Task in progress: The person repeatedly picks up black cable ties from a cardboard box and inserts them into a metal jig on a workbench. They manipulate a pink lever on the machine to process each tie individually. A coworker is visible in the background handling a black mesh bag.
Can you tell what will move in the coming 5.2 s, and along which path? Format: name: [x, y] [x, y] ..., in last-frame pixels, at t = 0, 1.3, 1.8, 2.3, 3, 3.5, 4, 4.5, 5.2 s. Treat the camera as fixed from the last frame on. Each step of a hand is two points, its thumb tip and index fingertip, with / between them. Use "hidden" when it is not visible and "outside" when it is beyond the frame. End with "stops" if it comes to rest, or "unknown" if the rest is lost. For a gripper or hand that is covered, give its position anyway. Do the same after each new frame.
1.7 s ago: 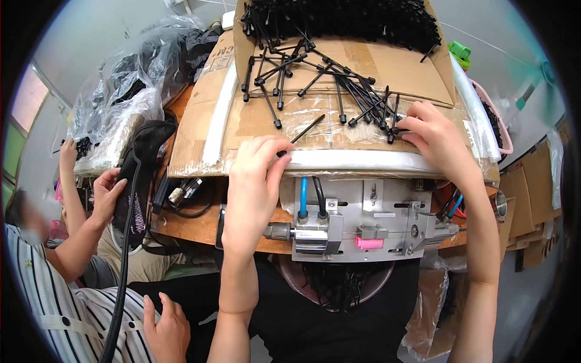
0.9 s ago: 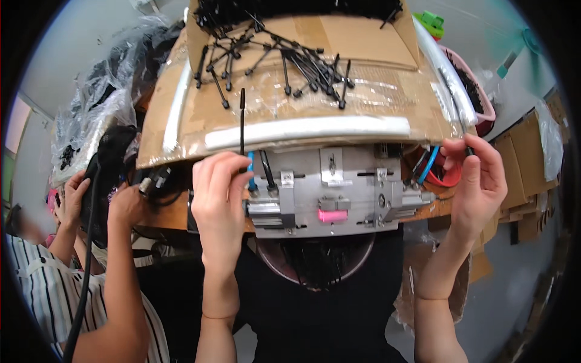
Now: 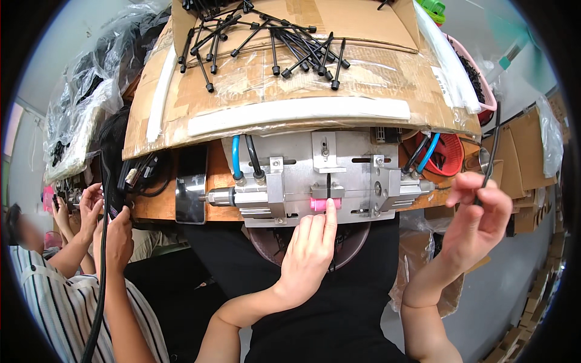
black cable tie: [310, 58] [297, 61] [327, 195] [322, 192] hidden hidden hidden hidden hidden
black cable tie: [340, 64] [339, 59] [443, 63] [395, 125] [327, 200] hidden hidden hidden hidden
black cable tie: hidden hidden [239, 92] [239, 92] [273, 100] [329, 191] hidden hidden hidden
black cable tie: hidden hidden [320, 53] [320, 53] [320, 53] [415, 41] [330, 201] hidden hidden
black cable tie: hidden hidden [261, 83] [261, 83] [261, 83] [261, 83] [279, 77] [315, 191] [331, 199]
black cable tie: hidden hidden hidden hidden hidden [308, 47] [308, 47] [341, 60] [405, 56]
left hand: [321, 235]/[330, 200] [301, 74]/[306, 63] [328, 242]/[330, 207] [322, 236]/[329, 201] [272, 145]/[272, 131] [327, 235]/[330, 202] [245, 98]/[248, 93] [317, 236]/[318, 201] [294, 126]/[306, 97]
right hand: [473, 214]/[480, 184] [341, 86]/[338, 78] [458, 98]/[448, 75] [385, 203]/[396, 186] [350, 154]/[356, 129] [423, 65]/[418, 50] [327, 239]/[329, 209] [344, 68]/[354, 43] [395, 63]/[393, 52]

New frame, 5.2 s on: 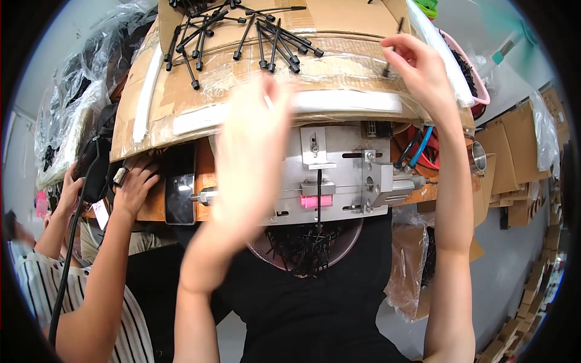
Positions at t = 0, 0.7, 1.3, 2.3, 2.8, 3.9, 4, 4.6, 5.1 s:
black cable tie: [394, 47] [434, 55] [351, 202] hidden hidden hidden hidden hidden hidden
black cable tie: [275, 45] [317, 191] [320, 205] hidden hidden hidden hidden hidden hidden
black cable tie: [261, 45] [261, 45] [261, 45] [317, 192] [314, 217] hidden hidden hidden hidden
black cable tie: hidden [275, 49] [275, 49] [275, 49] hidden [317, 193] [318, 191] hidden hidden
black cable tie: [298, 40] [298, 40] [298, 40] [298, 40] [298, 40] [449, 86] [459, 101] [316, 198] [322, 225]
black cable tie: hidden [270, 55] [270, 55] [270, 55] [270, 55] [270, 55] [270, 55] [265, 101] [262, 140]
left hand: [278, 123]/[290, 92] [308, 242]/[318, 203] [279, 135]/[292, 94] [309, 237]/[318, 199] [303, 70]/[296, 52] [307, 237]/[316, 200] [307, 235]/[316, 198] [288, 82]/[276, 70] [265, 206]/[279, 167]
right hand: [384, 54]/[381, 44] [440, 83]/[436, 62] [337, 238]/[347, 207] [369, 218]/[381, 187] [347, 84]/[350, 71] [451, 130]/[451, 113] [454, 146]/[456, 130] [313, 236]/[315, 201] [301, 45]/[299, 19]

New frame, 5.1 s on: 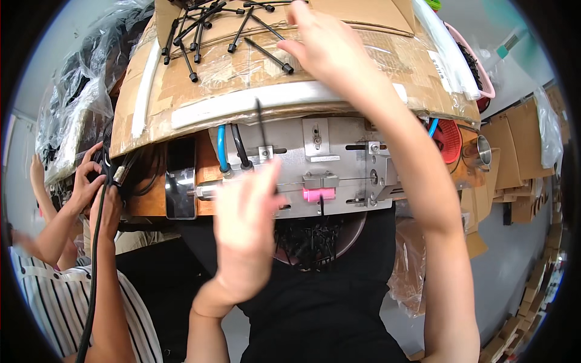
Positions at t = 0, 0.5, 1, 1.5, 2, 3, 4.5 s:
black cable tie: [261, 132] [319, 183] [315, 208] hidden hidden hidden hidden
black cable tie: [271, 29] [427, 41] [318, 193] [315, 201] hidden hidden hidden
black cable tie: [270, 55] [270, 55] [257, 68] [298, 175] [317, 183] hidden hidden
left hand: [266, 198]/[279, 158] [310, 226]/[319, 190] [281, 74]/[271, 63] [305, 225]/[305, 188] [317, 226]/[319, 192] [244, 260]/[237, 245] [246, 276]/[248, 263]
right hand: [299, 38]/[297, 13] [418, 82]/[422, 65] [318, 231]/[321, 196] [335, 229]/[345, 193] [363, 227]/[370, 201] [378, 241]/[382, 245] [382, 230]/[385, 235]

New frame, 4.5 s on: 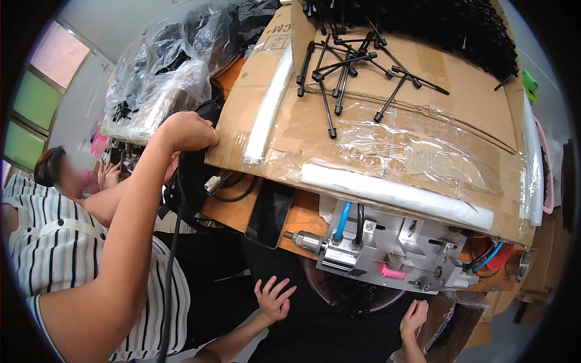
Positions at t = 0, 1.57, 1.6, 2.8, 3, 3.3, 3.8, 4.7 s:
bunch of black cable ties: [343, 65] [343, 65] [343, 65] [343, 65] [343, 65] [343, 65] [327, 68] [417, 132]
left hand: [287, 299]/[294, 289] [376, 302]/[384, 296] [377, 301]/[385, 294] [376, 300]/[384, 293] [362, 304]/[374, 301] [319, 205]/[332, 191] [301, 88]/[302, 73] [356, 66]/[359, 61]
right hand: [416, 301]/[416, 306] [416, 303]/[414, 308] [416, 303]/[414, 308] [415, 304]/[414, 309] [419, 308]/[417, 312] [450, 218]/[463, 201] [342, 58]/[339, 51] [470, 138]/[467, 124]

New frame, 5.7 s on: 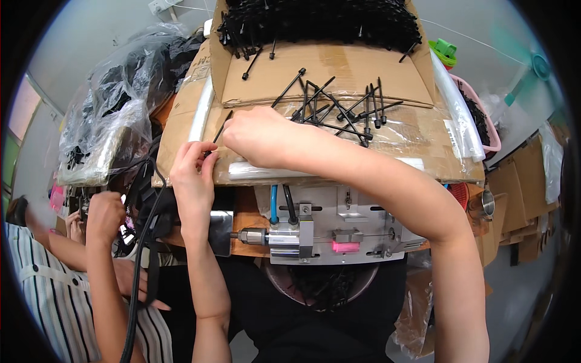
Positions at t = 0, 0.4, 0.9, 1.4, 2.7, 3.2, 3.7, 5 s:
black cable tie: [220, 132] [227, 127] [263, 116] [263, 121] [291, 224] [290, 227] [280, 232] hidden
left hand: [213, 153]/[210, 146] [217, 150]/[214, 143] [249, 139]/[249, 132] [257, 163]/[254, 156] [305, 264]/[297, 257] [305, 266]/[296, 259] [295, 267]/[285, 263] [164, 220]/[159, 219]
right hand: [247, 146]/[246, 145] [260, 153]/[255, 152] [400, 76]/[397, 69] [489, 169]/[486, 162] [514, 167]/[511, 155] unknown

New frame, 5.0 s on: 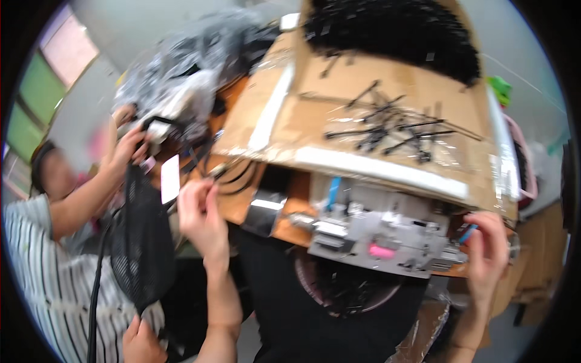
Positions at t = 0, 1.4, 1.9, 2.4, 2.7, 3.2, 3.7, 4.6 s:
black cable tie: hidden [524, 182] [513, 226] [380, 249] [384, 249] hidden hidden hidden
black cable tie: [348, 133] [348, 133] [348, 133] [348, 133] [348, 133] [339, 137] [325, 133] [324, 179]
black cable tie: hidden hidden hidden hidden hidden [377, 99] [455, 73] [526, 174]
bunch of black cable ties: [398, 127] [398, 127] [398, 127] [398, 127] [398, 127] [391, 139] [397, 133] [397, 133]
left hand: [214, 188]/[210, 186] [375, 277]/[383, 250] [372, 280]/[384, 250] [336, 121]/[342, 112] [314, 119]/[317, 114] [306, 146]/[312, 143] [306, 151]/[312, 143] [320, 229]/[320, 186]
right hand: [470, 229]/[470, 218] [525, 210]/[525, 187] [479, 258]/[489, 249] [367, 279]/[381, 251] [372, 280]/[386, 248] [384, 127]/[376, 123] [481, 64]/[471, 54] [530, 210]/[528, 187]

